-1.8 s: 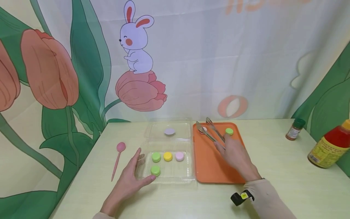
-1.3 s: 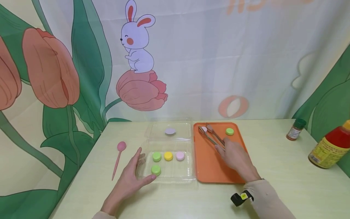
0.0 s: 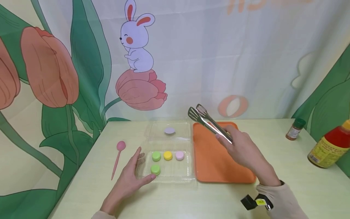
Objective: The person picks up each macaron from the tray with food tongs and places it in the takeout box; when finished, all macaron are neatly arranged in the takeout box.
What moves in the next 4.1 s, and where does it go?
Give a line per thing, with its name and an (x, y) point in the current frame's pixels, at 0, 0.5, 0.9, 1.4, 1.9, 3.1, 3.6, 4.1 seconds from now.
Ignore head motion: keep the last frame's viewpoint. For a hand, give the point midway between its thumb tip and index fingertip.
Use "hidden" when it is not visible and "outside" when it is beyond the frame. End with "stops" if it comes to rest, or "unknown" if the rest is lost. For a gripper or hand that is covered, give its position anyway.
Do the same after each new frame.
metal food tongs: (213, 126) (198, 146) (193, 160) (189, 167) (190, 168) (205, 143) (229, 125) (247, 118)
pink macaron: (198, 112) (178, 137) (170, 155) (168, 163) (168, 166) stops
right hand: (214, 133) (206, 151) (197, 162) (193, 165) (195, 169) (209, 149) (231, 132) (245, 127)

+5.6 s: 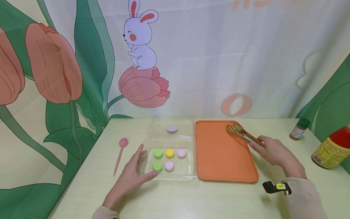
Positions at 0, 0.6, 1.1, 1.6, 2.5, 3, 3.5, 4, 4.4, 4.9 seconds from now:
metal food tongs: (248, 137) (248, 137) (247, 130) (243, 123) (216, 136) (208, 152) (203, 161) (200, 162) (200, 163) (202, 155)
green macaron: (233, 130) (233, 128) (231, 119) (225, 110) (194, 125) (185, 146) (182, 159) (181, 162) stops
right hand: (246, 142) (246, 141) (246, 137) (243, 131) (223, 144) (214, 156) (208, 163) (205, 164) (203, 164) (206, 157)

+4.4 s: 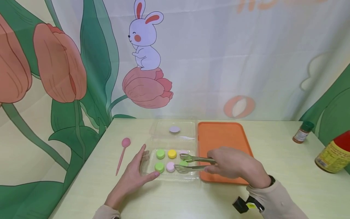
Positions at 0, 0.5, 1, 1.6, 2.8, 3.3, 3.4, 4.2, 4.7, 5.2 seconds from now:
metal food tongs: (202, 164) (204, 156) (213, 129) (259, 114) (271, 140) (270, 143) stops
right hand: (206, 165) (209, 158) (219, 138) (256, 121) (267, 143) (266, 145) (266, 147) (268, 142) (254, 122) (216, 122)

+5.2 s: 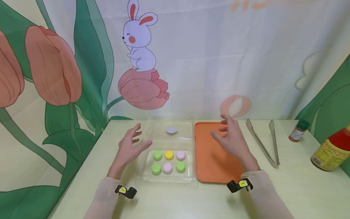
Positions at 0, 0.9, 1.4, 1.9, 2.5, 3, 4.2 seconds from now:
clear plastic takeout box with hinged lid: (168, 151) (169, 151) (169, 147) (168, 149) (167, 157) stops
left hand: (148, 130) (152, 136) (151, 137) (151, 138) (148, 142) (145, 142) (143, 146)
right hand: (213, 122) (193, 137) (192, 135) (193, 136) (195, 140) (196, 141) (193, 158)

